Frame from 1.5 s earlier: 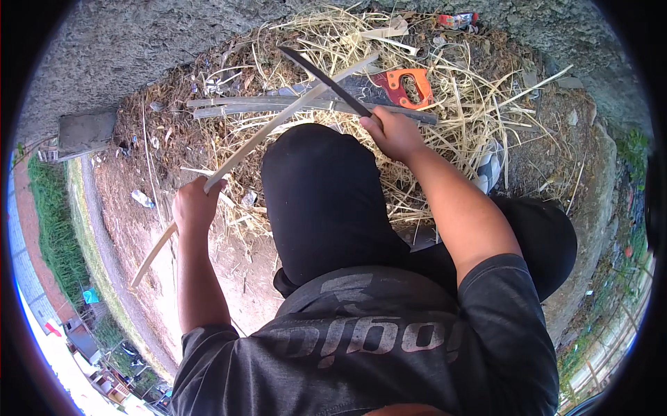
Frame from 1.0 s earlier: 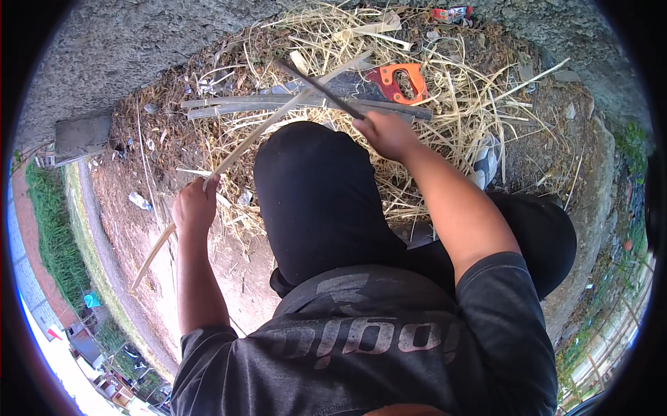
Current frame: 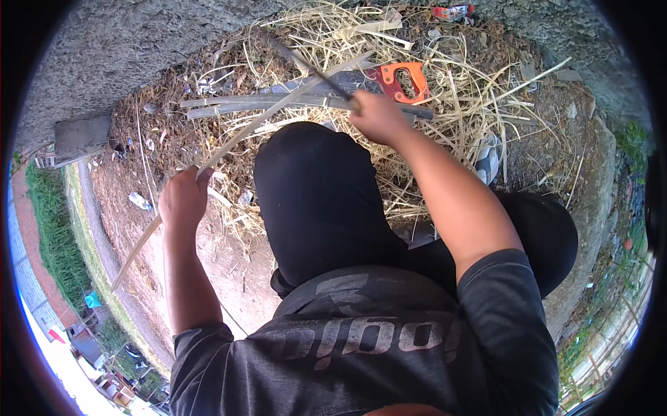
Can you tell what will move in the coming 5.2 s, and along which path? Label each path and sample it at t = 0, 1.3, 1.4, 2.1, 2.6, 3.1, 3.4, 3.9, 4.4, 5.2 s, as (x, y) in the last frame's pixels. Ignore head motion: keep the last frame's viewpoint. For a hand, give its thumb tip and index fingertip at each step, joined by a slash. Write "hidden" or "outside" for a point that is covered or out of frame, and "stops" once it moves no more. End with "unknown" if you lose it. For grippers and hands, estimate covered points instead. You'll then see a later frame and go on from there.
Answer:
long bamboo strip: (238, 137) (218, 129) (219, 130) (218, 130) (203, 118) (209, 93) (210, 98) (208, 107) (214, 105) (210, 114)
dark-bladed machete: (318, 75) (298, 91) (347, 76) (381, 72) (379, 74) (365, 74) (314, 79) (288, 81) (295, 79) (366, 71)
left hand: (207, 167)/(195, 182) (197, 145)/(181, 162) (199, 145)/(182, 161) (201, 144)/(185, 161) (192, 126)/(173, 142) (182, 101)/(164, 124) (180, 111)/(164, 135) (186, 118)/(171, 139) (188, 119)/(172, 143) (194, 132)/(177, 146)
right hand: (354, 113)/(355, 104) (343, 127)/(343, 120) (368, 119)/(369, 111) (397, 108)/(399, 101) (392, 110)/(393, 102) (370, 110)/(374, 107) (339, 124)/(343, 119) (328, 122)/(329, 116) (335, 115)/(336, 110) (376, 114)/(382, 109)

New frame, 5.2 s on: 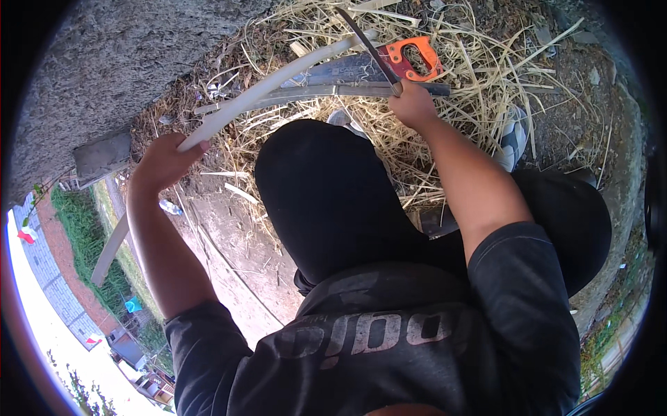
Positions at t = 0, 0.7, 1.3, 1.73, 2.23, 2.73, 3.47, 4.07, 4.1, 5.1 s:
long bamboo strip: (216, 121) (201, 101) (205, 103) (213, 101) (220, 110) (238, 114) (249, 124) (228, 118) (225, 118) (242, 110)
dark-bladed machete: (374, 53) (398, 29) (383, 50) (363, 49) (338, 57) (355, 59) (358, 56) (346, 30) (339, 34) (310, 19)
left hand: (203, 141)/(189, 157) (186, 126)/(164, 126) (197, 111)/(172, 137) (198, 115)/(179, 140) (202, 122)/(190, 145) (211, 128)/(198, 161) (219, 142)/(209, 175) (215, 132)/(195, 158) (214, 130)/(194, 156) (213, 131)/(200, 149)
right hand: (391, 97)/(397, 91) (388, 65)/(395, 79) (395, 91)/(404, 88) (383, 97)/(386, 90) (367, 104)/(371, 100) (377, 104)/(380, 98) (382, 101)/(385, 97) (370, 81)/(385, 79) (362, 82)/(379, 80) (342, 64)/(360, 72)

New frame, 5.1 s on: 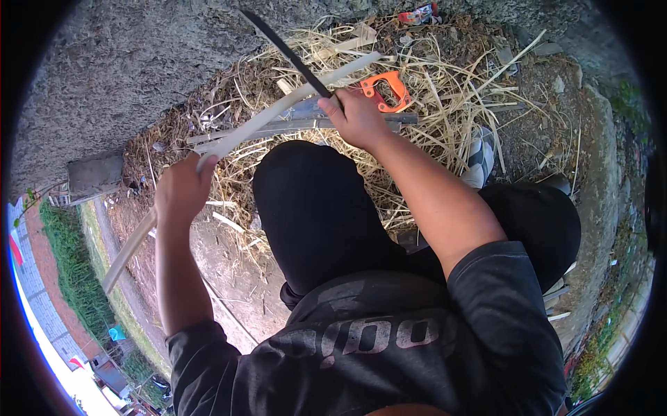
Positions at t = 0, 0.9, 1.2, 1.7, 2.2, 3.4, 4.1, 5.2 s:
long bamboo strip: (235, 136) (234, 139) (221, 128) (227, 129) (233, 142) (221, 133) (216, 118) (214, 125)
dark-bladed machete: (294, 58) (356, 69) (309, 82) (288, 89) (352, 85) (378, 63) (370, 58) (376, 68)
left hand: (210, 152)/(196, 169) (227, 150)/(207, 160) (233, 135)/(207, 137) (223, 138)/(199, 153) (232, 150)/(209, 158) (227, 141)/(200, 149) (211, 128)/(185, 135) (210, 132)/(194, 140)
right hand: (320, 98)/(336, 104) (386, 118)/(390, 114) (344, 120)/(349, 115) (335, 124)/(340, 118) (373, 125)/(375, 121) (386, 105)/(391, 102) (384, 101)/(386, 98) (389, 107)/(393, 107)

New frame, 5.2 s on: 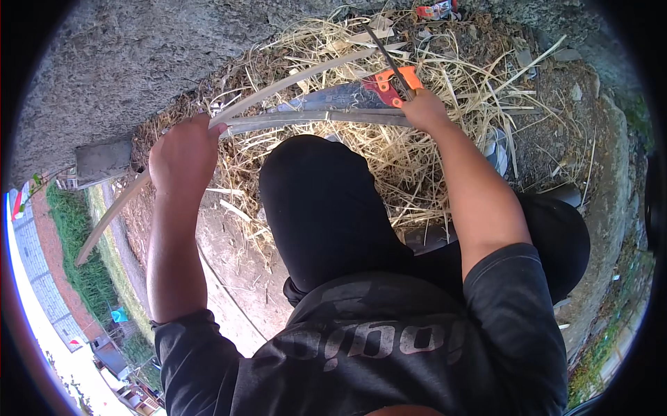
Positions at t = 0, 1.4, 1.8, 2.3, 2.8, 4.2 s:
long bamboo strip: (222, 116) (188, 123) (209, 119) (236, 123) (244, 135) (279, 135)
dark-bladed machete: (391, 62) (288, 67) (366, 50) (316, 79) (367, 64) (401, 68)
left hand: (218, 123)/(201, 131) (202, 124)/(178, 129) (202, 137)/(188, 138) (210, 149)/(195, 157) (222, 159)/(209, 170) (241, 173)/(233, 181)
right hand: (403, 104)/(407, 103) (331, 109)/(339, 101) (391, 97)/(398, 93) (348, 125)/(352, 119) (392, 113)/(393, 106) (416, 107)/(420, 104)

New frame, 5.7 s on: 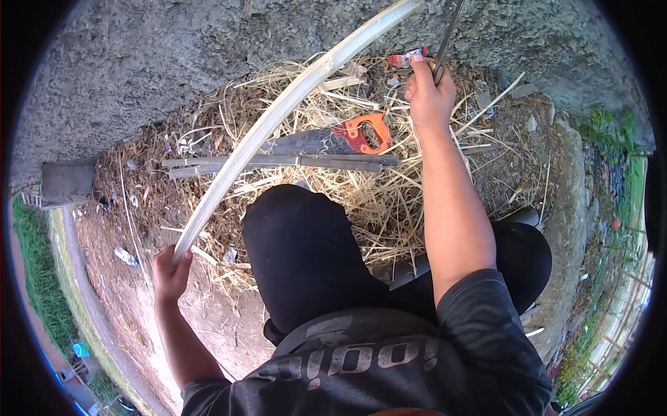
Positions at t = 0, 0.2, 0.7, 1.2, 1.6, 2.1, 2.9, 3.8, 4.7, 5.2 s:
long bamboo strip: (265, 126) (266, 124) (215, 168) (212, 180) (228, 163) (227, 157) (246, 165) (240, 168) (244, 156) (253, 168)
dark-bladed machete: (447, 36) (433, 52) (343, 72) (345, 79) (307, 93) (362, 64) (342, 69) (442, 31) (329, 66) (327, 74)
left hand: (188, 249)/(179, 262) (189, 247)/(179, 261) (176, 233)/(168, 240) (179, 233)/(172, 237) (182, 228)/(176, 228) (181, 237)/(175, 237) (192, 234)/(186, 230) (207, 246)/(203, 258) (204, 261)/(204, 275) (207, 267)/(208, 278)
right hand: (414, 53)/(415, 63) (418, 64)/(410, 77) (354, 118)/(375, 124) (367, 124)/(375, 121) (335, 148)/(344, 145) (346, 98)/(361, 102) (300, 115)/(325, 118) (396, 49)/(417, 57) (354, 111)/(373, 117) (351, 118)/(375, 115)

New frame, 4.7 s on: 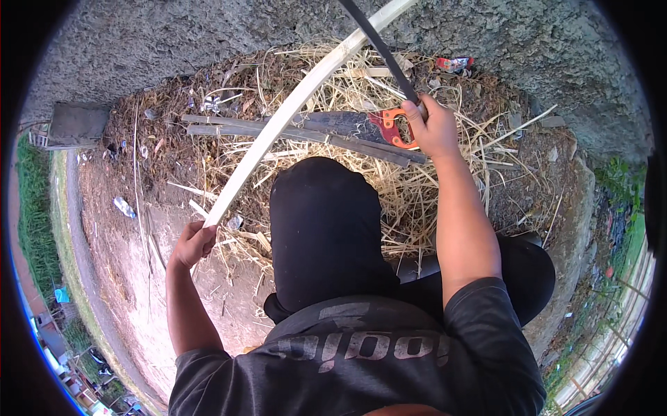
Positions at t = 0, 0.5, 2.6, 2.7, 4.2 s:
long bamboo strip: (276, 123) (282, 136) (266, 173) (265, 173) (229, 157)
dark-bladed machete: (385, 52) (380, 60) (368, 112) (367, 109) (357, 107)
left hand: (213, 222)/(209, 237) (215, 229)/(213, 241) (208, 225)/(203, 251) (208, 225)/(202, 250) (186, 204)/(172, 202)
right hand: (402, 101)/(416, 111) (395, 107)/(417, 110) (391, 149)/(398, 148) (389, 149)/(398, 148) (374, 153)/(379, 149)

